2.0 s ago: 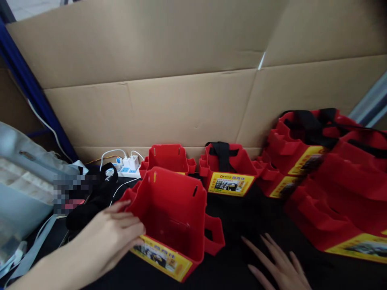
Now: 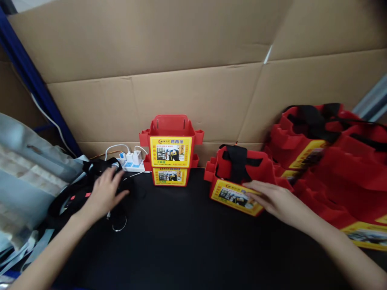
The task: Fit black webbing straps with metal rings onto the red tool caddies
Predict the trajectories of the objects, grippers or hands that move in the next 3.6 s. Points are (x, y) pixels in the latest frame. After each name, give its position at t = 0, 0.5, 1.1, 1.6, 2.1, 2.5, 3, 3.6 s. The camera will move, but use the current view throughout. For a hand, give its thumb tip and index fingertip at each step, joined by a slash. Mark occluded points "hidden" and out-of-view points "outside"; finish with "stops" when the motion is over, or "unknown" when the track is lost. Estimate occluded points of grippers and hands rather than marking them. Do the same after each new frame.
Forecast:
red tool caddy with yellow label: (241, 182) (204, 216) (208, 211) stops
black webbing strap with metal rings: (238, 162) (201, 186) (194, 179) (185, 164) (209, 184) (201, 180) (207, 180) (200, 176)
left hand: (123, 188)/(121, 172) (188, 209)/(201, 212) (201, 217)/(202, 221) (165, 139)/(164, 146) (210, 192)/(215, 186) (199, 186)/(202, 187) (198, 179)/(201, 177) (188, 173)/(198, 153)
right hand: (249, 189)/(241, 186) (209, 212)/(203, 212) (220, 189)/(214, 191) (205, 201)/(203, 202) (211, 195)/(195, 183) (202, 190)/(189, 178) (205, 182)/(209, 182) (212, 188)/(207, 187)

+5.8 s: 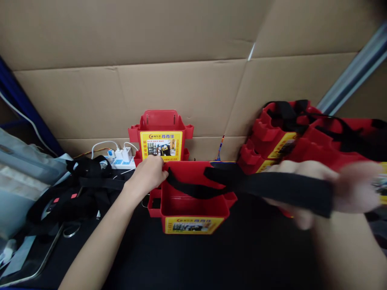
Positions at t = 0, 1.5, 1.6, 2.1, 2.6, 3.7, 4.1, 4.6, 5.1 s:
red tool caddy with yellow label: (193, 200) (194, 201) (193, 201) (191, 199) (187, 199) (184, 205) stops
black webbing strap with metal rings: (254, 183) hidden (190, 185) (185, 208) (211, 186) (200, 210) (192, 208) (186, 196) (185, 191)
left hand: (163, 171)/(161, 173) (185, 167)/(184, 171) (182, 162)/(184, 168) (179, 164)/(180, 169) (177, 164)/(180, 167) (175, 171)/(172, 175) stops

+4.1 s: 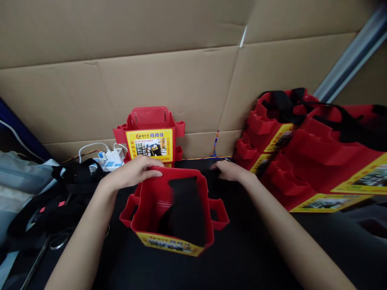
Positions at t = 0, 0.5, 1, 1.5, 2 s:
black webbing strap with metal rings: (186, 208) (180, 197) (179, 191) (216, 164) (211, 166)
left hand: (164, 173)/(162, 177) (163, 172)/(161, 177) (163, 173)/(161, 177) (162, 173)/(162, 176) (161, 198)/(164, 172)
right hand: (209, 176)/(198, 168) (206, 175)/(194, 164) (202, 175)/(193, 168) (213, 165)/(214, 160) (222, 177)/(223, 169)

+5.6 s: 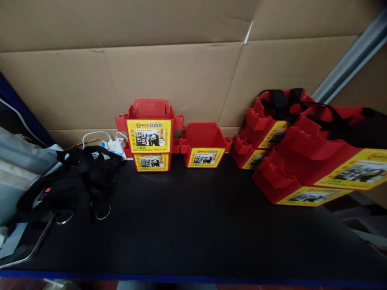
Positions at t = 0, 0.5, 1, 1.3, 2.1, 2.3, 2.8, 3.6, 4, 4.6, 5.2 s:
red tool caddy with yellow label: (336, 149) (311, 150) (251, 152) (179, 185) stops
black webbing strap with metal rings: (345, 129) (296, 132) (230, 136) (189, 171) (176, 176) (170, 160) (169, 150) (188, 146) (186, 159) (186, 153) (185, 167)

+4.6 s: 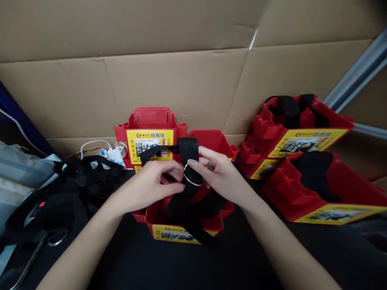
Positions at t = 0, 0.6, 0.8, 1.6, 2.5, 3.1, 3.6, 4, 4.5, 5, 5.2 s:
red tool caddy with yellow label: (184, 212) (184, 212) (184, 212) (184, 212) (180, 207) (183, 211) (184, 211) (184, 206) (168, 211) (164, 215) (162, 221)
black webbing strap with metal rings: (190, 169) (190, 186) (188, 161) (180, 175) (159, 204) (178, 201) (183, 205) (188, 207) (194, 211) (198, 207) (181, 224)
left hand: (183, 181)/(181, 181) (179, 177)/(189, 168) (157, 149)/(153, 162) (127, 144)/(131, 145) (153, 167)/(155, 170) (155, 169)/(155, 172) (159, 171)/(158, 174) (157, 169)/(157, 172) (153, 176)/(159, 172) (160, 182)/(165, 182) (158, 184)/(163, 187)
right hand: (190, 160)/(186, 158) (184, 174)/(180, 183) (208, 156)/(189, 151) (231, 162)/(225, 160) (166, 216)/(175, 214) (161, 178)/(171, 179) unknown

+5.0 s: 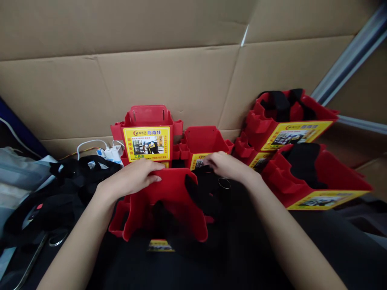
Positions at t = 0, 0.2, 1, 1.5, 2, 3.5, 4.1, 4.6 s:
red tool caddy with yellow label: (164, 209) (163, 215) (166, 215) (164, 216) (163, 216) (251, 109) (225, 123) (223, 119)
black webbing strap with metal rings: (197, 201) (181, 218) (159, 210) (170, 208) (174, 216) (189, 218) (192, 215) (192, 215)
left hand: (159, 179)/(164, 179) (157, 181)/(162, 183) (160, 181)/(163, 183) (159, 181)/(161, 183) (159, 181)/(161, 183) (240, 132)/(236, 126) (210, 134)/(212, 130) (214, 126)/(223, 119)
right hand: (211, 167)/(205, 169) (207, 175)/(191, 164) (201, 163)/(195, 166) (196, 179)/(194, 182) (193, 177)/(187, 179) (201, 237)/(188, 211) (205, 237)/(191, 210) (205, 238)/(191, 211)

